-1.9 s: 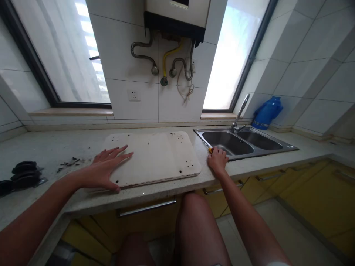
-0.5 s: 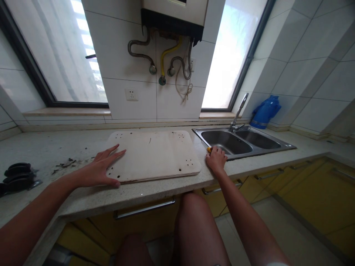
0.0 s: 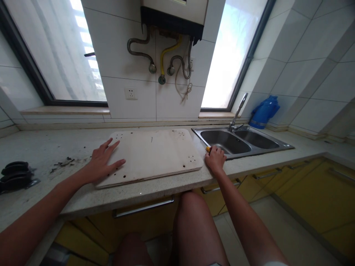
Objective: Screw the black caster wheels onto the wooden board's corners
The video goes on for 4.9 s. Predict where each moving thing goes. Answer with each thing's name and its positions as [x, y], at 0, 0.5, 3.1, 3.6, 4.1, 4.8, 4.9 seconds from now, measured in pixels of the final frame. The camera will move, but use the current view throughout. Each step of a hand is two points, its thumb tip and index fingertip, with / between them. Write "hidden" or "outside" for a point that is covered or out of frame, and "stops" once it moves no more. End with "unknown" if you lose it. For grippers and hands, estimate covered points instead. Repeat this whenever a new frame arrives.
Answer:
left hand: [124, 159]/[120, 143] [99, 148]/[97, 145] [104, 148]/[106, 143] stops

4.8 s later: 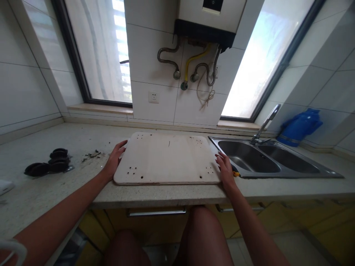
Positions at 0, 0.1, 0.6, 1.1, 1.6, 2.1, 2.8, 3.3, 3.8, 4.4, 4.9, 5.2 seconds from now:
black caster wheel: [59, 165] [59, 165] [59, 165] [59, 165] [59, 165] [59, 165] [59, 165] [59, 165] [88, 152] [121, 137] [134, 134] [135, 135]

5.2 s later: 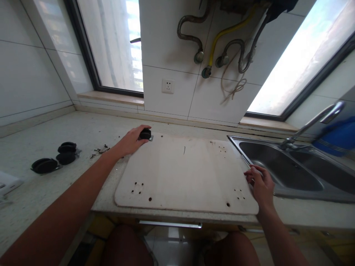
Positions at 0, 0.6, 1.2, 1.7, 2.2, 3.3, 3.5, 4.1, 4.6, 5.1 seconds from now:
yellow and black screwdriver: [248, 163] [248, 163] [248, 163] [248, 163] [248, 163] [248, 163] [248, 163] [248, 163] [252, 171] [250, 170]
left hand: [148, 139]/[151, 129] [146, 140]/[149, 127] [146, 139]/[150, 127] [145, 139]/[150, 126] [147, 139]/[150, 127] [149, 140]/[151, 128] [151, 140]/[151, 128] [121, 158]/[120, 154] [123, 158]/[124, 157] [122, 156]/[123, 153]
right hand: [249, 166]/[250, 166] [249, 166]/[250, 166] [248, 167]/[249, 166] [248, 167]/[249, 166] [248, 167]/[249, 166] [248, 167]/[250, 166] [248, 167]/[250, 166] [252, 168]/[253, 167] [253, 175]/[260, 173] [251, 174]/[257, 173]

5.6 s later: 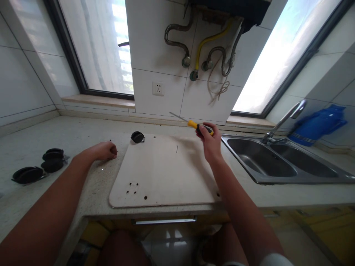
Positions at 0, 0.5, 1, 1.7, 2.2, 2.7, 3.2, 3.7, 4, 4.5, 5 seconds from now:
yellow and black screwdriver: [192, 124] [168, 133] [171, 131] [169, 131] [172, 132] [174, 120] [147, 117] [144, 120] stops
small dark screw: hidden [117, 151] [137, 130] [142, 132] [145, 132] [152, 125] [146, 138] stops
left hand: [115, 157]/[113, 157] [117, 150]/[115, 151] [136, 132]/[134, 129] [143, 133]/[140, 130] [144, 133]/[144, 129] [144, 142]/[142, 127] [142, 140]/[141, 128] stops
right hand: [200, 126]/[204, 124] [176, 127]/[178, 127] [179, 126]/[180, 126] [179, 125]/[179, 128] [183, 122]/[183, 132] [183, 110]/[187, 115] [139, 96]/[145, 99] [134, 103]/[139, 102] [135, 105]/[129, 101] [131, 101]/[132, 99] [132, 103]/[128, 101]

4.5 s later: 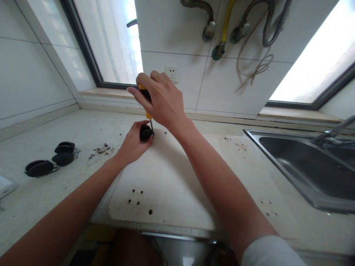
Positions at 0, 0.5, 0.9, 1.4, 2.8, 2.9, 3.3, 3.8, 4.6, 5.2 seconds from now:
yellow and black screwdriver: [149, 114] [148, 112] [150, 112] [149, 113] [149, 113] [148, 114] [144, 103] [152, 113] [159, 93] [157, 94]
left hand: [150, 137]/[149, 123] [150, 137]/[149, 123] [150, 137]/[149, 122] [150, 137]/[149, 122] [150, 137]/[149, 122] [150, 137]/[149, 122] [151, 136]/[147, 123] [151, 136]/[147, 122] [117, 138]/[114, 139] [116, 141]/[112, 142]
right hand: [131, 85]/[134, 84] [133, 88]/[130, 86] [131, 86]/[132, 85] [138, 91]/[131, 86] [136, 93]/[134, 86] [135, 94]/[133, 87] [132, 99]/[132, 92] [135, 93]/[144, 88] [141, 45]/[157, 54] [141, 40]/[155, 53]

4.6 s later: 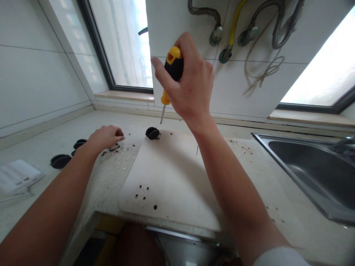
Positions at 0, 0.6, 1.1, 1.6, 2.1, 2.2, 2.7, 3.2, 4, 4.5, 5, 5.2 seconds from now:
yellow and black screwdriver: [166, 97] [165, 98] [162, 91] [163, 89] [164, 88] [165, 88] [169, 104] [162, 112] [159, 115] [155, 118] stops
small dark screw: hidden [124, 139] [146, 123] [145, 120] [144, 119] [145, 119] [166, 130] [159, 137] [159, 137] stops
left hand: [127, 137]/[123, 138] [125, 140]/[122, 140] [148, 125]/[145, 120] [146, 124]/[144, 119] [144, 121]/[142, 116] [145, 121]/[143, 116] [158, 139]/[157, 124] [154, 139]/[156, 123] stops
right hand: [152, 56]/[166, 63] [152, 52]/[164, 62] [159, 44]/[171, 57] [159, 42]/[168, 53] [162, 33]/[172, 56] [164, 35]/[174, 59] [160, 75]/[168, 77] [152, 90]/[160, 90] [147, 94]/[155, 94] [140, 94]/[148, 98] [139, 98]/[143, 95] [143, 98]/[141, 92]

